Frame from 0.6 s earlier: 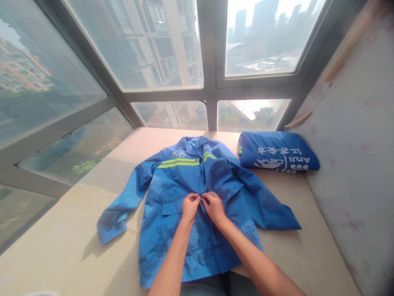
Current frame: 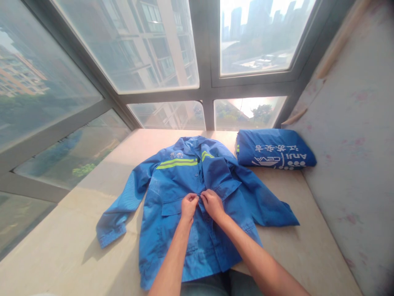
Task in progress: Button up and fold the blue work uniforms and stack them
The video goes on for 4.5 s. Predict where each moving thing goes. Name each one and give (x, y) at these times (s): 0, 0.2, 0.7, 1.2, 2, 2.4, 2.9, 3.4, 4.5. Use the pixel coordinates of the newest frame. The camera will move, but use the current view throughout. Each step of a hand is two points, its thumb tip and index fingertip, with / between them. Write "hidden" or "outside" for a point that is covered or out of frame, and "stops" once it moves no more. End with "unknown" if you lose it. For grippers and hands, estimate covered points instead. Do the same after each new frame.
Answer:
left hand: (200, 196)/(198, 196) (200, 197)/(198, 197) (200, 201)/(201, 200) (199, 200)/(204, 192) (196, 177)/(196, 175) (193, 177)/(193, 177) (196, 180)/(197, 179) (197, 178)/(199, 177) (201, 179)/(201, 179)
right hand: (203, 195)/(200, 198) (202, 196)/(201, 198) (204, 192)/(202, 195) (216, 174)/(213, 174) (205, 169)/(203, 170) (201, 178)/(196, 174) (199, 184)/(199, 180) (204, 177)/(203, 179) (203, 180)/(201, 180)

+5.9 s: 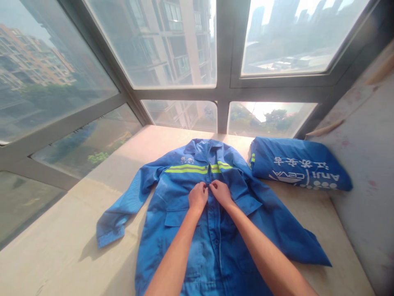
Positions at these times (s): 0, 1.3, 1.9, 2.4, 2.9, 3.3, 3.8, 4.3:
left hand: (206, 187)/(208, 186) (206, 168)/(206, 168) (203, 167)/(206, 166) (204, 168)/(207, 167) (205, 166)/(206, 168) (204, 168)/(205, 168) stops
right hand: (211, 184)/(210, 186) (208, 174)/(208, 171) (211, 169)/(208, 165) (209, 168)/(207, 166) (209, 169)/(204, 169) (208, 168)/(205, 169) (206, 165)/(206, 168) (209, 169)/(208, 170)

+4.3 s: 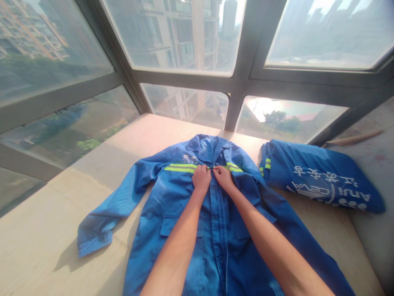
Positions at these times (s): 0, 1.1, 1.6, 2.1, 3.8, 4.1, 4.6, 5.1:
blue work jacket with yellow stripes: (214, 215) (209, 219) (208, 223) (211, 224) (204, 225) (205, 225) (207, 218) (205, 217)
left hand: (209, 170)/(209, 170) (137, 269)/(132, 257) (125, 266)/(125, 254) outside/(124, 276) outside outside unknown
right hand: (215, 171)/(213, 170) (269, 253)/(264, 235) (278, 257)/(274, 232) outside/(288, 270) (201, 252)/(188, 243) (209, 230)/(199, 217) (202, 186)/(199, 176) (202, 181)/(200, 171)

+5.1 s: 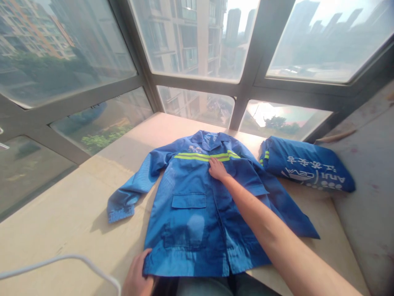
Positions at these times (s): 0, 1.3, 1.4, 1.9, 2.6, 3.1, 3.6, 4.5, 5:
blue work jacket with yellow stripes: (214, 196) (216, 200) (214, 199) (215, 200) (220, 210) (217, 206) stops
right hand: (211, 169)/(209, 161) (227, 279)/(220, 274) (228, 285)/(221, 282) (287, 260)/(288, 240) (330, 254)/(316, 227) (317, 262)/(298, 237) (267, 292)/(251, 277) (236, 291)/(229, 288) outside/(232, 293)

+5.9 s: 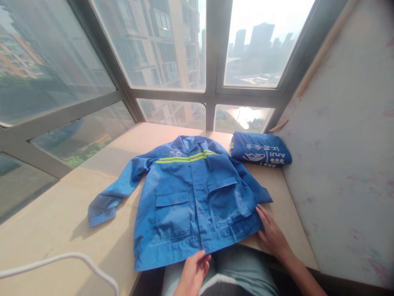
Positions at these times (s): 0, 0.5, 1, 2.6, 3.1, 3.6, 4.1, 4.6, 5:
blue work jacket with yellow stripes: (194, 192) (194, 192) (193, 191) hidden (170, 117) (184, 172) (185, 175) (179, 178) (178, 176)
left hand: (204, 252)/(201, 255) (155, 269)/(153, 265) (142, 257)/(136, 248) unknown
right hand: (265, 228)/(258, 209) (263, 216)/(258, 203) (266, 202)/(261, 191) unknown

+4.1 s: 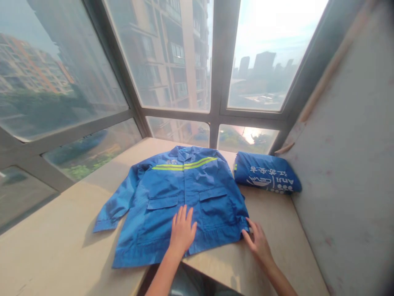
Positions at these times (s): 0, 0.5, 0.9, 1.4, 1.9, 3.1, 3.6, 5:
blue work jacket with yellow stripes: (185, 197) (179, 199) (177, 199) (180, 200) (182, 201) (182, 204) (182, 203) (183, 208)
left hand: (190, 222)/(190, 209) (188, 228)/(188, 213) (183, 232)/(184, 216) (190, 233)/(191, 218) (194, 221)/(204, 223) (227, 250)/(227, 237) (212, 227)/(209, 218) (205, 155)/(203, 155)
right hand: (246, 231)/(245, 220) (243, 207)/(243, 207) (239, 184)/(237, 183) (257, 93)/(258, 99) (197, 239)/(194, 241) (252, 229)/(249, 227) (249, 230)/(244, 227) (223, 233)/(220, 225)

